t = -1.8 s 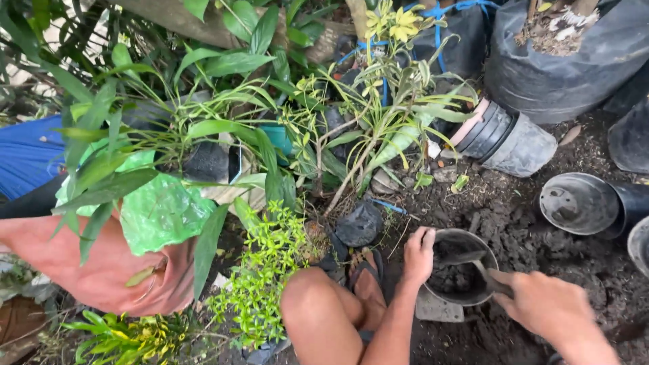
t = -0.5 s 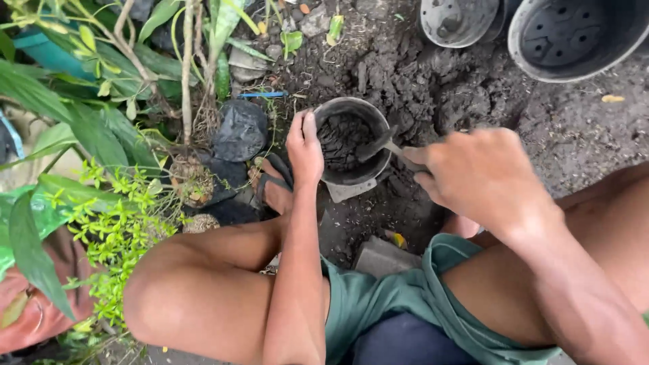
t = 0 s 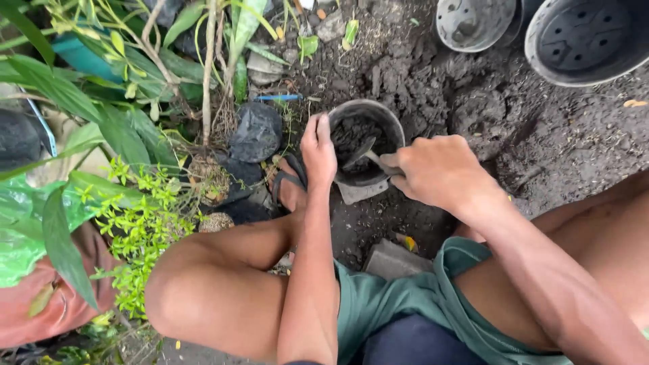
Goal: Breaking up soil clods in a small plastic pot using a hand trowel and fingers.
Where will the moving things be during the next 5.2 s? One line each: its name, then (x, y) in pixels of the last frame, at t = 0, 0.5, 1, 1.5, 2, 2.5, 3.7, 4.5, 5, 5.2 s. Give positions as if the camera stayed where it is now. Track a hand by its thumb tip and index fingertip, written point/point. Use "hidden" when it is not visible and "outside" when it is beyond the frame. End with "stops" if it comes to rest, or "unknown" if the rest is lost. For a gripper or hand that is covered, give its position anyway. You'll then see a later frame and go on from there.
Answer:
metal hand trowel: (372, 156) (381, 148) (376, 153) (387, 153) (396, 146) (363, 141) (383, 163) (425, 141) (437, 139) (438, 133)
small plastic pot of soil: (362, 143) (364, 144) (362, 142) (363, 142) (360, 144) (359, 143) (350, 151) (380, 139) stops
left hand: (324, 119)/(330, 116) (323, 120)/(330, 118) (323, 118)/(330, 118) (322, 120)/(331, 121) (321, 122)/(330, 121) (318, 121)/(328, 121) (333, 143)/(311, 137) (367, 147)/(375, 122) (373, 146)/(368, 134) (383, 137)/(380, 124)
right hand: (395, 178)/(399, 170) (414, 175)/(419, 171) (403, 175)/(400, 166) (408, 174)/(390, 155) (425, 173)/(413, 149) (387, 161)/(397, 156) (411, 185)/(403, 171) (465, 166)/(461, 141) (482, 166)/(475, 136) (473, 158)/(470, 137)

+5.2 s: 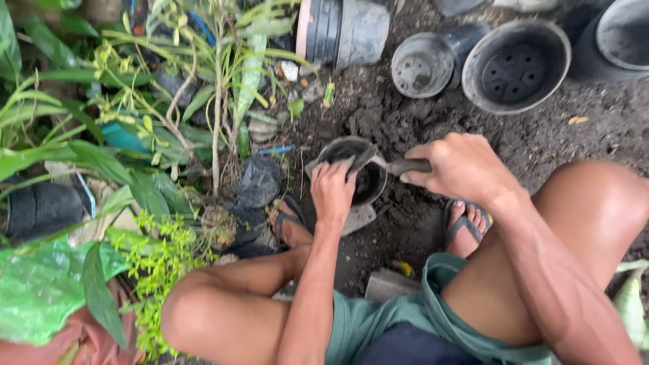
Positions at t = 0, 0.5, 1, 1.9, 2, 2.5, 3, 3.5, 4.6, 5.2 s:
metal hand trowel: (382, 162) (402, 153) (471, 92) (358, 173) (353, 175) (362, 173) (363, 192) (365, 171) (353, 200) (367, 179)
small plastic pot of soil: (352, 171) (352, 171) (351, 173) (330, 189) (328, 190) (322, 208) (332, 206) stops
left hand: (356, 172)/(351, 162) (332, 185)/(339, 190) (362, 174)/(347, 183) (319, 176)/(308, 173) (307, 165)/(309, 162) (305, 173)/(317, 175) (318, 174)/(312, 175) (306, 167)/(311, 167) (309, 169)/(314, 167) (301, 172)/(314, 167)
right hand: (409, 177)/(408, 163) (431, 172)/(420, 156) (420, 145)/(418, 128) (344, 171)/(337, 187) (337, 180)/(333, 193) (333, 169)/(333, 182) (334, 175)/(335, 178) (319, 173)/(340, 195) (319, 201)/(329, 201) (336, 190)/(338, 188)

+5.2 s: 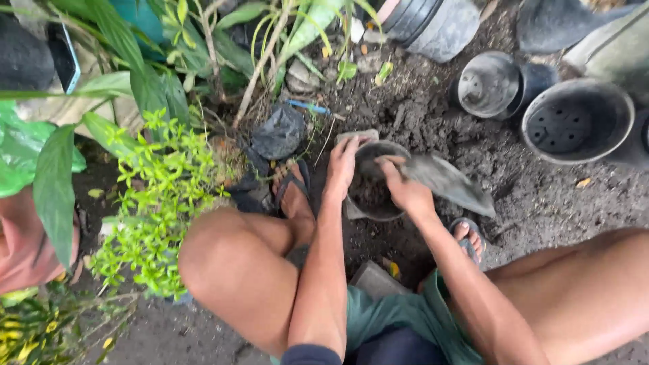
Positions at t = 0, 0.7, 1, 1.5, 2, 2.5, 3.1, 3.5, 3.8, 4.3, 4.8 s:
metal hand trowel: (422, 169) (404, 168) (414, 161) (418, 186) (383, 195) (402, 179) (399, 190) (424, 194) (440, 186) (408, 177) (391, 178)
left hand: (361, 137)/(372, 137) (353, 131)/(364, 136) (360, 131)/(363, 138) (356, 132)/(362, 135) (353, 134)/(363, 136) (373, 136)/(368, 137) stops
right hand: (386, 169)/(383, 168) (368, 162)/(369, 160) (376, 166)/(381, 177) (370, 174)/(369, 175) (384, 171)/(384, 167) (372, 169)/(368, 167) (377, 170)/(372, 169) (387, 182)/(381, 181) (390, 186)/(383, 189) (374, 180)/(379, 193) (378, 168)/(386, 178)

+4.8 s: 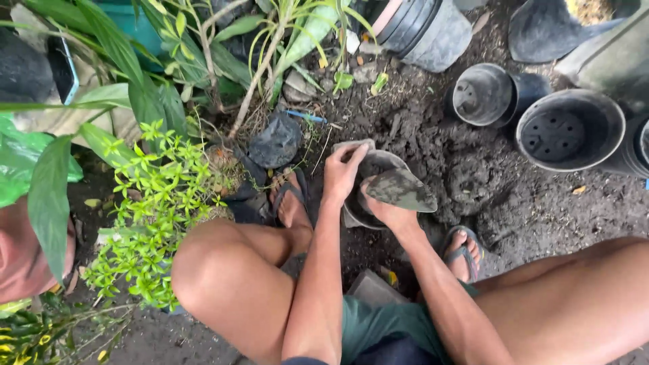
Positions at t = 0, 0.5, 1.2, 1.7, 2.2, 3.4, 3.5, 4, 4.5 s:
metal hand trowel: (388, 187) (402, 183) (395, 170) (407, 188) (449, 204) (378, 204) (382, 200) (377, 220) (403, 196)
left hand: (371, 143)/(366, 145) (369, 145)/(364, 146) (364, 139)/(366, 145) (363, 141)/(362, 147) (361, 156)/(353, 157) (336, 151)/(369, 162) (335, 153)/(367, 164) (340, 152)/(369, 163) (344, 151)/(364, 161)
right hand: (376, 176)/(384, 186) (377, 182)/(383, 186) (375, 155)/(382, 161) (375, 172)/(380, 171) (402, 183)/(398, 179) (364, 190)/(357, 189) (367, 186)/(358, 186) (357, 200)/(363, 198) (378, 172)/(369, 171)

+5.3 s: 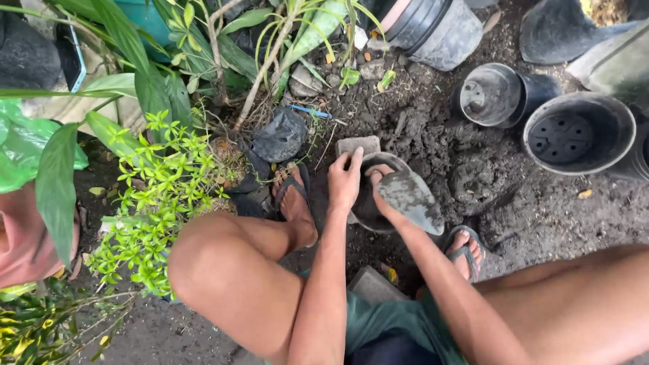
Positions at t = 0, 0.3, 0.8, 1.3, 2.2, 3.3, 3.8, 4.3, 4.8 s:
metal hand trowel: (398, 191) (422, 200) (394, 188) (417, 172) (411, 200) (423, 204) (431, 170) (432, 187) (452, 166)
left hand: (364, 152)/(363, 159) (366, 151)/(367, 158) (367, 156)/(370, 166) (383, 163)/(374, 162) (366, 140)/(381, 153) (362, 143)/(376, 155) (362, 141)/(375, 154) (373, 143)/(379, 157) (370, 141)/(376, 156)
right hand: (376, 174)/(367, 175) (393, 174)/(378, 173) (376, 170)/(367, 174) (387, 171)/(387, 174) (376, 172)/(374, 164) (395, 176)/(388, 173) (390, 165)/(387, 166) (398, 182)/(396, 182) (398, 170)/(406, 175)

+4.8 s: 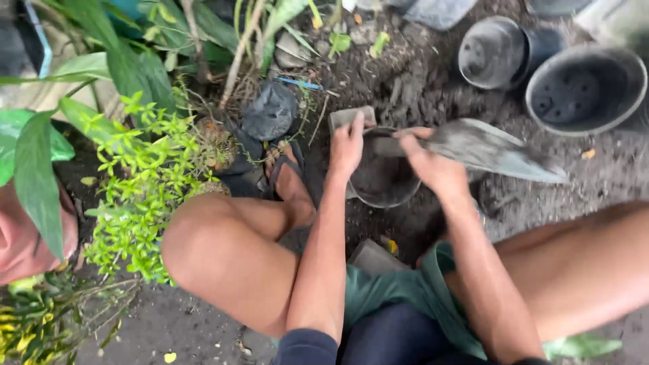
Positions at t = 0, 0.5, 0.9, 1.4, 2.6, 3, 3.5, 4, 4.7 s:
metal hand trowel: (451, 140) (408, 159) (401, 162) (451, 175) (413, 173) (432, 145) (446, 141) (428, 153) (437, 170)
small plastic pot of soil: (383, 168) (383, 173) (383, 171) (394, 175) (390, 169) (395, 166) stops
left hand: (364, 117)/(372, 132) (366, 121)/(375, 132) (371, 117)/(381, 124) (371, 148)/(371, 140) (375, 132)/(378, 131) (375, 133)/(377, 130) (374, 133)/(378, 129) (378, 127)/(376, 126) (373, 130)/(379, 127)
right hand: (395, 146)/(404, 151) (390, 153)/(392, 162) (400, 145)/(407, 152) (409, 161)/(408, 159) (391, 156)/(388, 156) (386, 150)/(386, 150) (403, 138)/(399, 146) (397, 146)/(398, 157) (404, 150)/(402, 152)

